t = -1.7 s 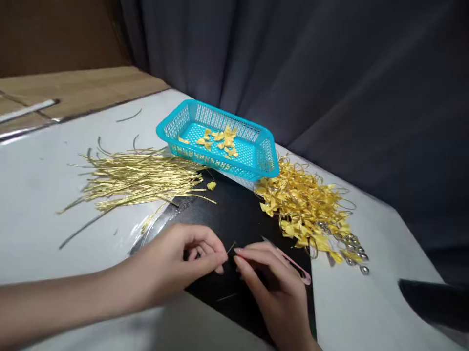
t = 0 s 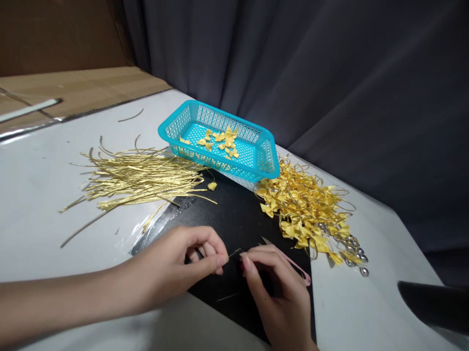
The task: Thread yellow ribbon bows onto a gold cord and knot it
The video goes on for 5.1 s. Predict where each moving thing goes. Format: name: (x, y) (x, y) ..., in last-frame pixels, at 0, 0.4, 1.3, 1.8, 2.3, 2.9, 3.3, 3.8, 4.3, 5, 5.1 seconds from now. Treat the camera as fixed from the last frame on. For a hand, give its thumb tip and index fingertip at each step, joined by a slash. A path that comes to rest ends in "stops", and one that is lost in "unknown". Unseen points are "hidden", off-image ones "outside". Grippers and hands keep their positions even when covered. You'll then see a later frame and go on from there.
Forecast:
red needle threader: hidden (244, 266) (244, 274) (244, 274) (243, 275) (243, 274) (243, 274) (243, 274) (239, 276) (231, 275) (229, 275)
left hand: (226, 257)/(224, 268) (228, 254)/(226, 265) (228, 258)/(227, 271) (227, 259)/(225, 270) (227, 259)/(225, 270) (225, 261)/(225, 270) (227, 259)/(225, 270) (227, 259)/(225, 270) (228, 262)/(224, 274) (222, 267)/(234, 265) (227, 283)/(237, 268)
right hand: (246, 260)/(241, 265) (246, 256)/(241, 253) (245, 259)/(242, 269) (246, 260)/(242, 271) (245, 260)/(242, 271) (244, 260)/(241, 270) (244, 260)/(241, 271) (244, 260)/(241, 270) (240, 262)/(237, 269) (237, 255)/(234, 265) (238, 253)/(235, 263)

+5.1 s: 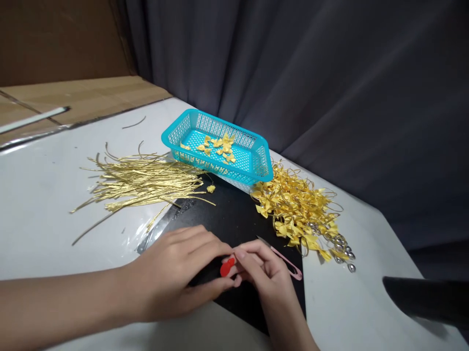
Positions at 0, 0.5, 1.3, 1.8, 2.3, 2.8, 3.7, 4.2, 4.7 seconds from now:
sewing needle: hidden hidden hidden hidden hidden (230, 257) outside outside outside
left hand: (226, 274)/(235, 260) (220, 263)/(228, 267) (223, 264)/(233, 267) (225, 267)/(234, 262) (228, 262)/(230, 274) (225, 244)/(223, 254) (88, 350)/outside (127, 335)/outside (138, 350)/outside
right hand: (235, 247)/(232, 257) (236, 250)/(236, 261) (242, 253)/(239, 263) (236, 256)/(234, 261) (236, 257)/(234, 267) (257, 246)/(247, 239) (160, 333)/(156, 346) outside/(168, 333) outside/(185, 342)

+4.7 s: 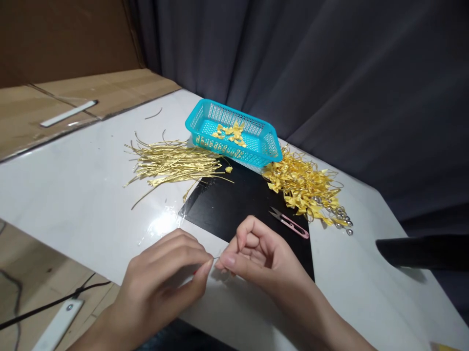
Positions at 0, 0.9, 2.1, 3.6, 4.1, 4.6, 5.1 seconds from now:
sewing needle: (216, 258) (217, 256) (215, 248) (227, 260) (239, 263) (239, 260) (243, 256)
thin yellow thread: hidden hidden hidden (231, 237) (242, 235) (240, 251) (240, 265)
left hand: (206, 262)/(217, 272) (205, 264)/(216, 273) (202, 267)/(211, 276) (208, 252)/(210, 268) (225, 253)/(224, 267) (234, 254)/(231, 267) (233, 258)/(230, 266)
right hand: (220, 254)/(241, 250) (218, 255)/(245, 251) (215, 254)/(217, 245) (238, 224)/(238, 236) (256, 224)/(252, 229) (247, 268)/(240, 273) (254, 262)/(249, 273)

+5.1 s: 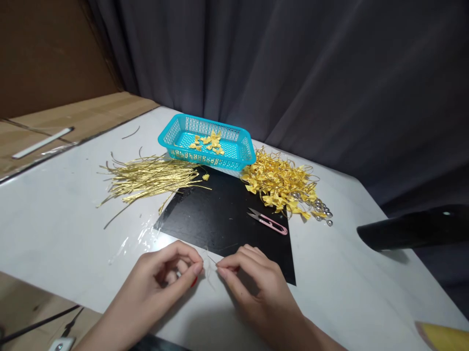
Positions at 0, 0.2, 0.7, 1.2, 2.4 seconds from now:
red needle threader: (196, 281) (194, 284) hidden hidden (146, 230)
sewing needle: (213, 260) (211, 261) (213, 260) (236, 255) hidden
thin yellow thread: (209, 270) (208, 271) (204, 260) (223, 251) (236, 253)
left hand: (201, 264)/(199, 273) (198, 266)/(197, 274) (193, 266)/(190, 275) (190, 266)/(187, 274) (223, 280)/(224, 238)
right hand: (223, 266)/(218, 276) (221, 267)/(218, 280) (221, 268)/(217, 282) (237, 267)/(238, 281) (256, 272)/(252, 281)

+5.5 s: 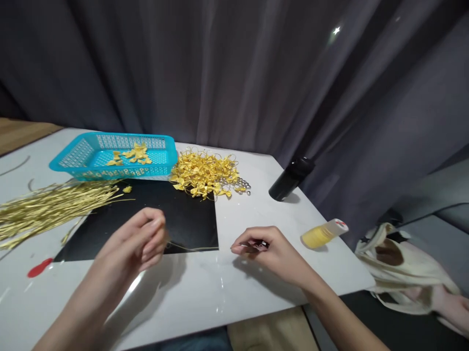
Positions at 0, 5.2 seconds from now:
pink thread snips: (254, 246) (275, 275)
right hand: (237, 253)/(233, 255) (273, 265)/(269, 278)

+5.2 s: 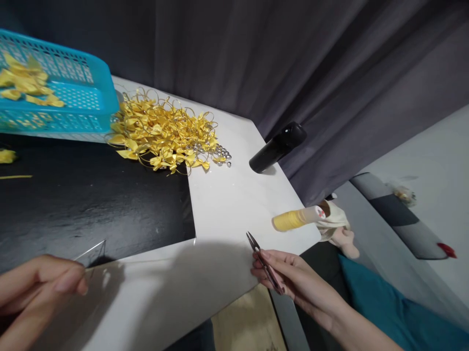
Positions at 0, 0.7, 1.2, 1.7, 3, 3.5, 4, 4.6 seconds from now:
pink thread snips: (265, 264) (263, 263) (262, 221) (223, 193) (217, 196) (217, 196) hidden hidden
thin yellow thread: hidden hidden hidden (132, 266) (71, 269) outside hidden hidden
right hand: (261, 251)/(254, 262) (259, 251)/(254, 262) (254, 223)/(253, 220) (218, 194)/(218, 190) (161, 231)/(160, 245) (133, 220)/(132, 233) unknown

